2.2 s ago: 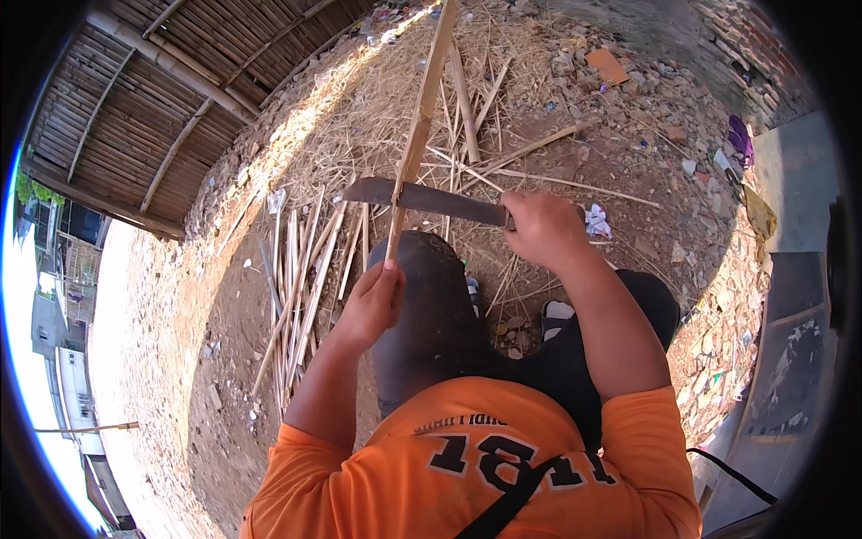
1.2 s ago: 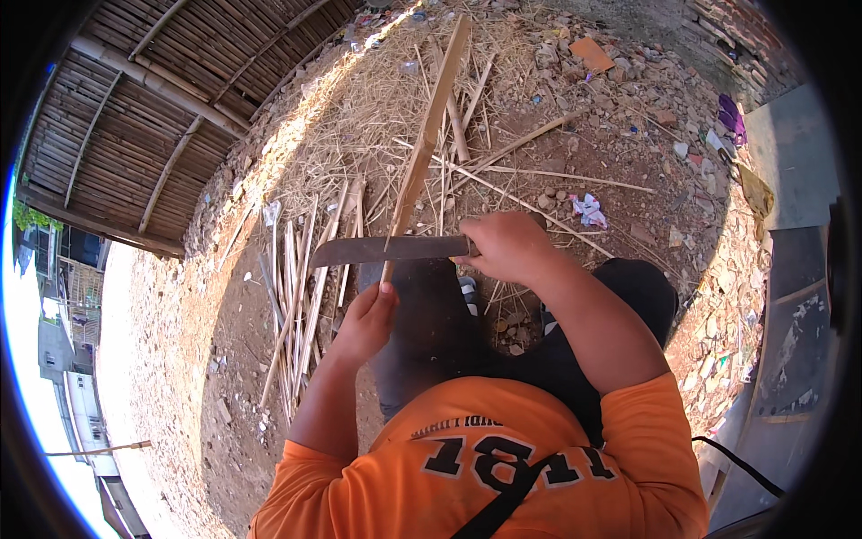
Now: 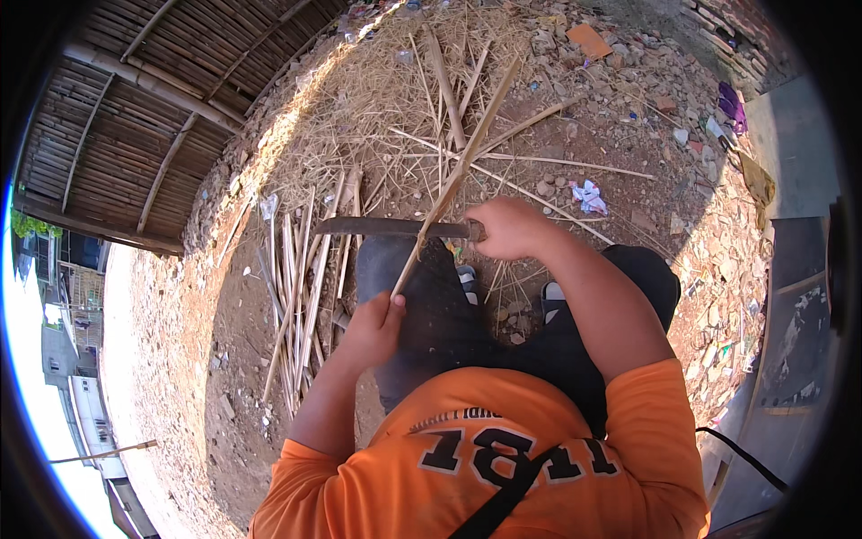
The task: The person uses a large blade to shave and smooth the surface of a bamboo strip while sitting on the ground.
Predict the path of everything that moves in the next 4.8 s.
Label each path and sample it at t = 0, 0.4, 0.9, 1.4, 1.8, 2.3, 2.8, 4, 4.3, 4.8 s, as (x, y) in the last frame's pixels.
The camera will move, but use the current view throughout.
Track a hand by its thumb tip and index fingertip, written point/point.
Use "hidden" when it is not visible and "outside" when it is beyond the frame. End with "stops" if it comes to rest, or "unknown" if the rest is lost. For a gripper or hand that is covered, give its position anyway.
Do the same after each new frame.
machete with wooden handle: (424, 228) (433, 207) (427, 206) (427, 211) (429, 214) (427, 222) (430, 217) (433, 216) (449, 191) (455, 187)
long flat bamboo strip: (458, 175) (456, 177) (459, 160) (461, 171) (469, 179) (443, 163) (435, 184) (449, 179) (460, 168) (470, 160)
left hand: (399, 297)/(394, 314) (398, 300)/(394, 315) (393, 290)/(394, 309) (396, 287)/(395, 302) (399, 286)/(396, 300) (392, 281)/(395, 302) (375, 297)/(377, 316) (382, 289)/(382, 308) (390, 279)/(390, 297) (406, 271)/(406, 290)
right hand: (480, 246)/(474, 228) (485, 226)/(483, 209) (486, 212)/(486, 195) (485, 226)/(482, 207) (488, 235)/(488, 219) (481, 229)/(479, 215) (478, 220)/(478, 209) (479, 230)/(483, 217) (496, 203)/(500, 187) (503, 196)/(504, 182)

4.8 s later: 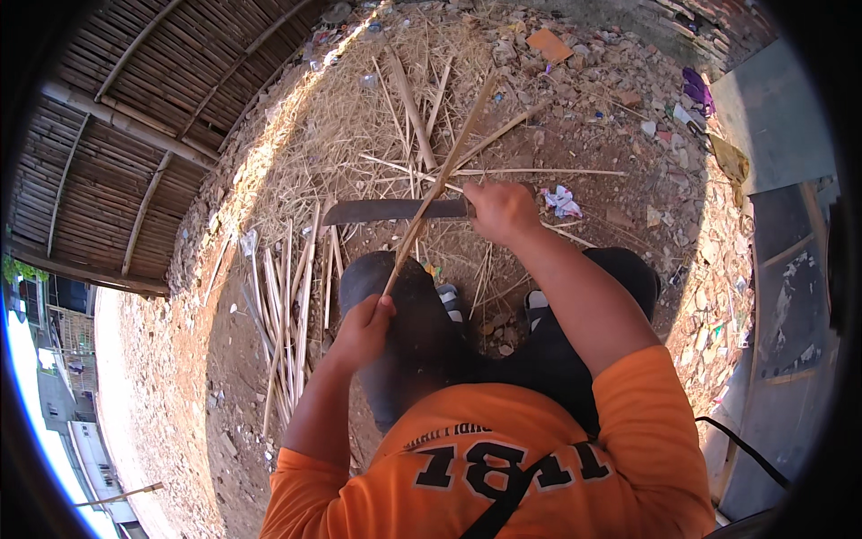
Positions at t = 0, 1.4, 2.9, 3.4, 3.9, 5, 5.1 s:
machete with wooden handle: (428, 209) (421, 230) (414, 247) (429, 214) (422, 215) (434, 230) (422, 243)
long flat bamboo strip: (440, 181) (431, 202) (434, 203) (437, 208) (436, 198) (433, 211) (436, 208)
left hand: (388, 297)/(390, 315) (360, 311)/(355, 327) (366, 313)/(363, 331) (364, 317)/(358, 332) (360, 312)/(359, 330) (363, 319)/(366, 334) (361, 316)/(366, 333)
right hand: (476, 213)/(476, 199) (466, 238)/(470, 224) (466, 247)/(460, 235) (481, 234)/(479, 227) (462, 249)/(467, 230) (471, 252)/(479, 231) (461, 259)/(463, 240)

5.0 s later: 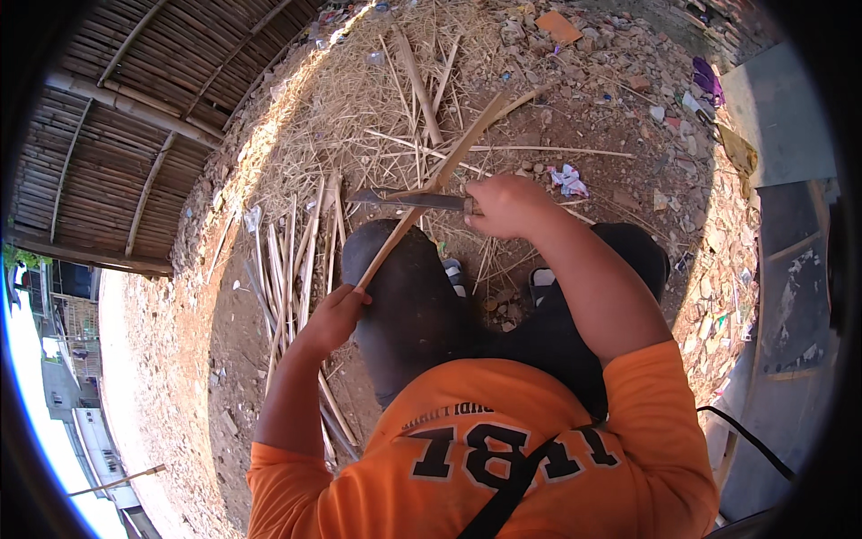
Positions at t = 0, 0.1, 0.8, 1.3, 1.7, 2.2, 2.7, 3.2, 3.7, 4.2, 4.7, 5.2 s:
machete with wooden handle: (438, 201) (424, 213) (415, 193) (418, 189) (394, 226) (428, 183) (431, 185) (414, 172) (407, 176) (415, 192) (401, 177) (462, 66)
long flat bamboo strip: (436, 182) (439, 179) (429, 177) (434, 178) (431, 176) (436, 172) (437, 171) (426, 143) (429, 156) (431, 160) (425, 155) (421, 159)
left hand: (363, 289)/(367, 305) (362, 287)/(367, 305) (361, 290)/(358, 308) (361, 294)/(358, 310) (361, 292)/(358, 308) (363, 291)/(359, 305) (362, 292)/(359, 306) (373, 279)/(369, 291) (375, 277)/(368, 292) (371, 270)/(370, 288) (368, 270)/(368, 288) (360, 256)/(348, 269)
right hand: (475, 223)/(483, 203) (464, 229)/(467, 211) (464, 230)/(464, 214) (474, 213)/(473, 201) (450, 236)/(448, 220) (466, 224)/(464, 210) (478, 194)/(478, 182) (467, 179)/(467, 163) (459, 213)/(458, 196) (461, 201)/(460, 190) (445, 223)/(447, 195) (442, 156)/(464, 156)

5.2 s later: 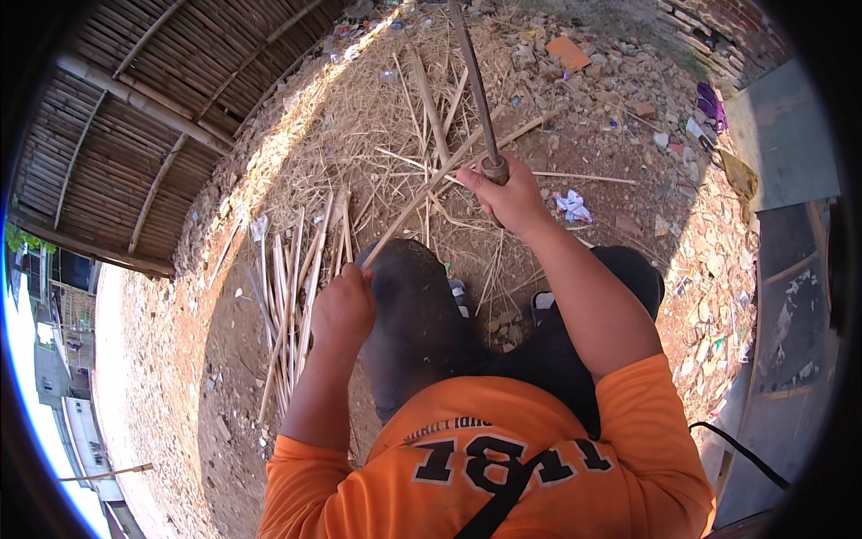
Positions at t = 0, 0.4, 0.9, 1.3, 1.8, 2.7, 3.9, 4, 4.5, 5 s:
machete with wooden handle: (480, 94) (459, 108) (465, 98) (489, 80) (572, 71) (543, 86) (488, 174) (514, 168) stops
long flat bamboo strip: (434, 182) (457, 151) (465, 154) (468, 153) (491, 133) (455, 111) (369, 118) (392, 121) (475, 129) (511, 139)
left hand: (370, 274)/(357, 285) (376, 258)/(360, 267) (371, 272)/(358, 280) (375, 291)/(368, 307) (405, 287)/(410, 312) (387, 251)/(381, 257) (352, 253)/(355, 271) (359, 252)/(359, 268) (386, 254)/(380, 253) (388, 259)/(381, 251)
right hand: (456, 180)/(477, 182) (456, 197)/(470, 183) (476, 203)/(486, 188) (482, 208)/(493, 193) (509, 191)/(517, 173) (494, 167)/(484, 170) (486, 201)/(514, 190) (476, 185)/(489, 184) (499, 165)/(459, 205) (513, 170)/(494, 217)

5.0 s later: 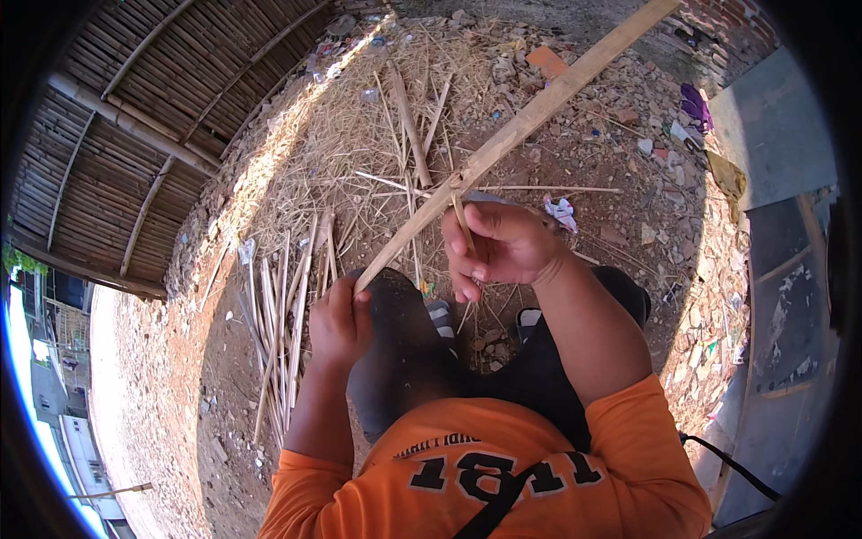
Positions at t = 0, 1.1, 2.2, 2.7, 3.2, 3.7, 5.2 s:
long flat bamboo strip: (482, 162) (449, 153) (514, 140) (473, 146) (484, 142) (496, 134) (566, 107)
left hand: (363, 289)/(357, 281) (362, 290)/(358, 296) (402, 283)/(395, 282) (396, 259)/(382, 270) (398, 255)/(387, 267) (405, 263)/(393, 281) (474, 250)/(464, 252)
right hand: (477, 201)/(458, 250) (449, 194)/(465, 200) (526, 164)/(516, 211) (494, 185)/(497, 175) (492, 164)/(507, 165) (492, 151)/(505, 166) (571, 131)/(555, 133)

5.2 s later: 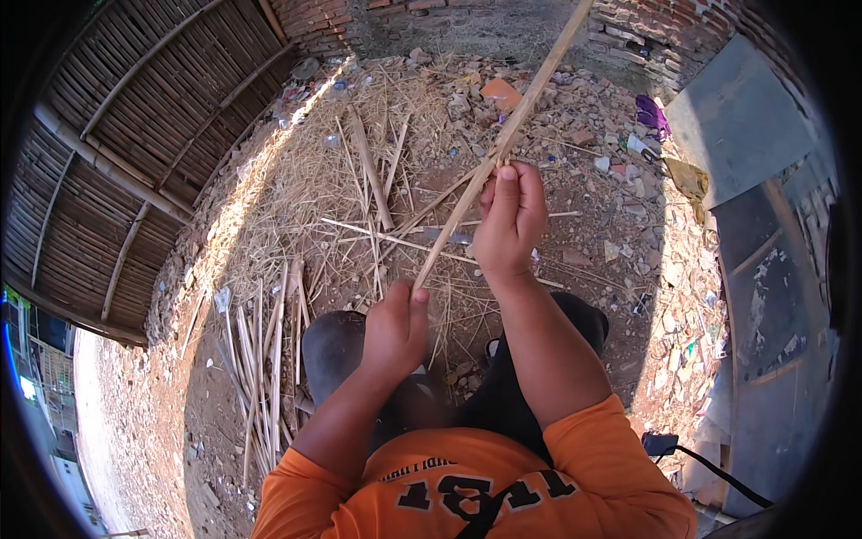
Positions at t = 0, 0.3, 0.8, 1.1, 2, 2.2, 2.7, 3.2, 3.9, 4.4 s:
machete with wooden handle: (458, 239) (458, 239) (458, 239) (458, 239) (466, 232) (467, 236) (457, 130) (373, 115) (355, 286) (360, 292)
long flat bamboo strip: (502, 144) (526, 137) (316, 130) (298, 164) (344, 194) (343, 197) (328, 160) (374, 182) (367, 251) (370, 262)
left hand: (425, 291)/(417, 293) (470, 260)/(462, 272) (335, 248)/(349, 264) (294, 280)/(304, 298) (316, 299)/(320, 321) (315, 301)/(317, 321) (306, 269)/(311, 290) (343, 294)/(350, 315) (328, 359)/(334, 379) (328, 363)/(329, 380)
right hand: (504, 169)/(491, 173) (529, 153)/(521, 156) (633, 160)/(632, 151) (561, 247)/(563, 237) (505, 276)/(502, 261) (504, 271)/(508, 261) (517, 208)/(527, 199) (467, 203)/(466, 183) (431, 285)/(429, 265) (430, 280)/(426, 266)

